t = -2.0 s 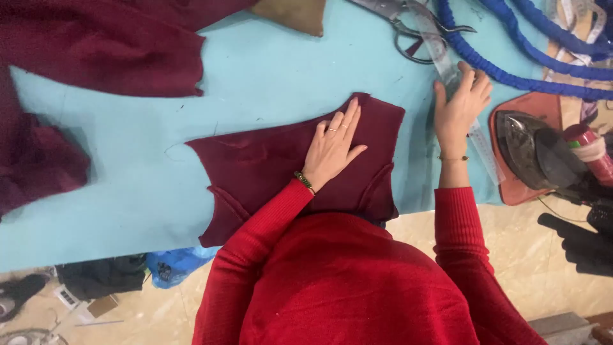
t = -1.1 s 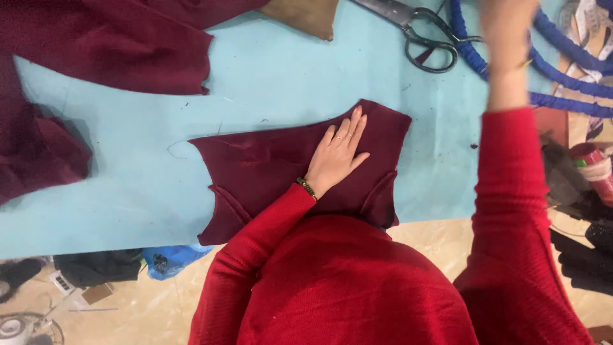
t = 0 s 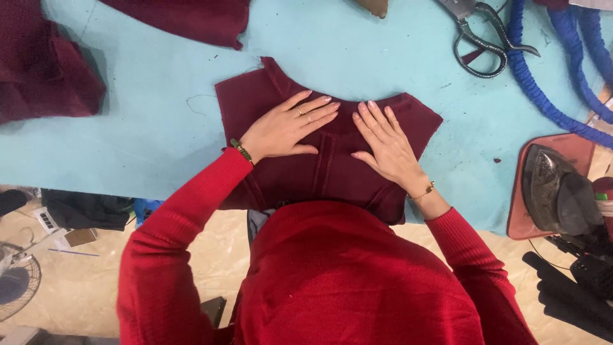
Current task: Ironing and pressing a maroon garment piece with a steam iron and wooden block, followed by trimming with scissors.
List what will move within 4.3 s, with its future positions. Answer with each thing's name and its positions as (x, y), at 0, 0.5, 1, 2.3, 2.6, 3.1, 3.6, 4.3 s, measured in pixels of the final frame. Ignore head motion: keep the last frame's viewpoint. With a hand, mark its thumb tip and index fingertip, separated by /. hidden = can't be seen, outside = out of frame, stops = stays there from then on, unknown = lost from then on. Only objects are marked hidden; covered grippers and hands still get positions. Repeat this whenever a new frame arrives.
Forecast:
steam iron with red handle: (573, 196) (573, 196) (573, 196) (573, 196) (573, 196) (581, 200) (476, 134) (438, 110)
left hand: (320, 153)/(336, 114) (350, 154)/(344, 110) (359, 158)/(357, 114) (382, 143)/(394, 113) (385, 142)/(399, 110) (383, 143)/(396, 110) (381, 143)/(390, 111) (362, 152)/(354, 120)
right hand: (348, 156)/(352, 116) (361, 149)/(363, 112) (393, 118)/(405, 96) (411, 90)/(412, 86) (512, 143)/(539, 140) (573, 194)/(612, 190) (472, 141)/(492, 101) (425, 134)/(434, 87)

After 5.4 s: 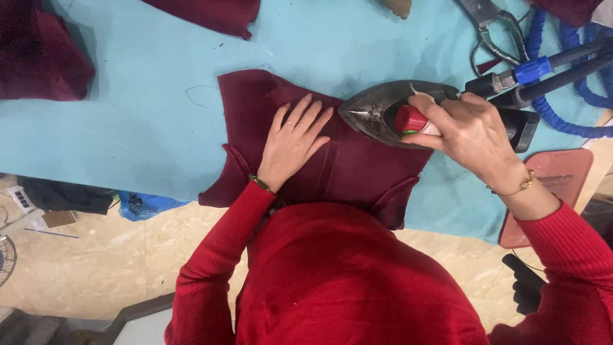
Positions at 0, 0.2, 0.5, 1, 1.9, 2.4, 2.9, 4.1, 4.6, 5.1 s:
steam iron with red handle: (423, 116) (419, 116) (410, 114) (401, 111) (388, 110) (366, 104) (350, 101) (345, 107) (342, 110) (339, 111)
left hand: (330, 137)/(330, 107) (322, 136)/(320, 106) (311, 131)/(311, 104) (297, 85)/(278, 83) (281, 70)/(280, 64) (274, 67)/(282, 65) (273, 60)/(276, 50) (310, 160)/(308, 140) (266, 136)/(263, 124) (227, 127)/(225, 119)
right hand: (403, 141)/(419, 98) (397, 136)/(421, 105) (386, 135)/(411, 107) (376, 134)/(402, 102) (363, 131)/(386, 97) (336, 118)/(362, 85) (320, 104)/(346, 77) (310, 109)/(344, 78) (313, 113)/(333, 81) (314, 114)/(329, 74)

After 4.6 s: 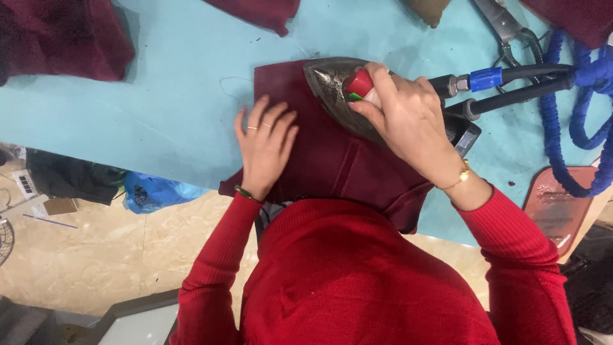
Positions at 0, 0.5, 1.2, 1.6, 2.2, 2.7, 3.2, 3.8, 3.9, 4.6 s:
steam iron with red handle: (377, 103) (373, 104) (364, 102) (365, 101) (378, 117) (420, 154) (469, 148) (457, 124) (456, 123) (420, 107)
left hand: (296, 126)/(294, 114) (260, 114)/(259, 106) (266, 109)/(268, 100) (271, 114)/(275, 115) (283, 115)/(287, 106) (327, 130)/(320, 93) (368, 153)/(368, 114) (366, 151)/(367, 113) (365, 152)/(366, 114) (335, 140)/(329, 120)
right hand: (349, 104)/(371, 74) (348, 105)/(367, 68) (335, 105)/(359, 64) (335, 108)/(360, 64) (344, 137)/(360, 90) (391, 175)/(397, 137) (445, 177)/(457, 133) (432, 156)/(444, 116) (431, 151)/(445, 117) (395, 130)/(420, 100)

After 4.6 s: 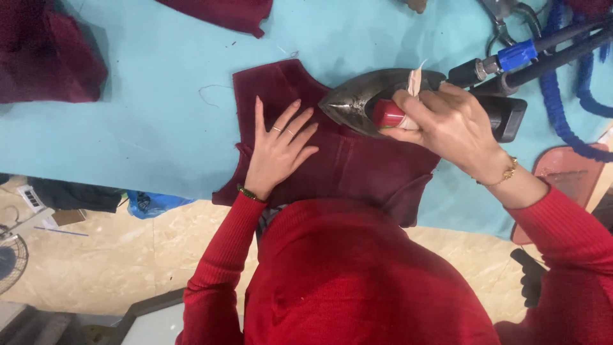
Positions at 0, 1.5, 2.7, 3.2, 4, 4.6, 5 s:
steam iron with red handle: (407, 107) (394, 99) (400, 118) (364, 118) (361, 118) (427, 151) (472, 151)
wooden pressing block: hidden hidden (52, 77) (113, 176) (150, 164) (147, 152) (272, 144)
right hand: (382, 133)/(407, 100) (375, 127)/(387, 97) (376, 134)/(389, 103) (334, 119)/(349, 80) (336, 126)/(350, 86) (403, 169)/(411, 140) (442, 174)/(455, 148)

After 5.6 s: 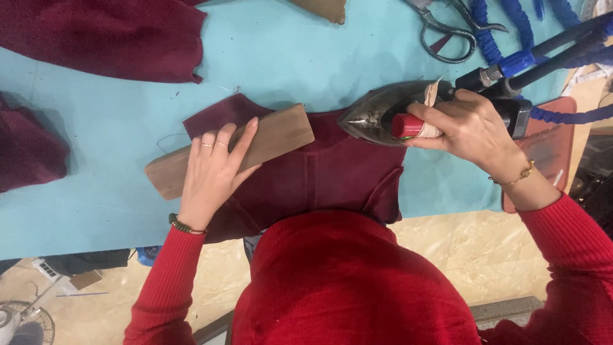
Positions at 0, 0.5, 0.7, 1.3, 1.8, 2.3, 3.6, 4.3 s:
steam iron with red handle: (423, 115) (412, 105) (401, 105) (338, 114) (304, 114) (313, 128) (415, 130) (412, 123)
wooden pressing block: (231, 151) (230, 150) (218, 157) (165, 174) stops
left hand: (260, 161)/(253, 121) (255, 161)/(250, 120) (244, 167)/(239, 126) (195, 180)/(172, 143) (196, 181)/(167, 144) (197, 180)/(165, 143) (337, 109)/(364, 106) (343, 104)/(361, 100)
right hand: (404, 138)/(415, 107) (392, 132)/(411, 102) (381, 133)/(399, 103) (319, 138)/(332, 113) (280, 121)/(299, 101) (284, 140)/(314, 117) (396, 162)/(413, 129) (393, 154)/(409, 123)

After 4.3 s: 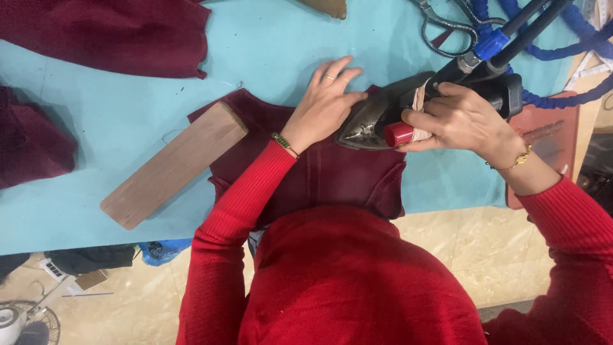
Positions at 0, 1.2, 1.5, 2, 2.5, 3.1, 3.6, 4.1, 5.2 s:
steam iron with red handle: (417, 115) (349, 124) (325, 123) (336, 121) (423, 102) (470, 102) (482, 104) (544, 144) (584, 190)
wooden pressing block: (174, 165) (163, 173) (112, 178) (111, 176) (114, 175) (139, 169) (320, 118) (320, 115) (250, 119)
left hand: (347, 98)/(365, 94) (203, 168)/(176, 134) (159, 167)/(119, 137) (155, 163)/(112, 135) (155, 161)/(113, 132) (181, 165)/(135, 133) (352, 131)/(370, 88) (354, 130)/(374, 85) (288, 128)/(289, 76)
right hand: (398, 146)/(414, 115) (350, 137)/(374, 111) (330, 133)/(361, 110) (340, 129)/(368, 104) (411, 109)/(436, 80) (449, 105)/(479, 81) (457, 107)/(488, 82) (540, 145)/(554, 135) (490, 161)/(523, 126)

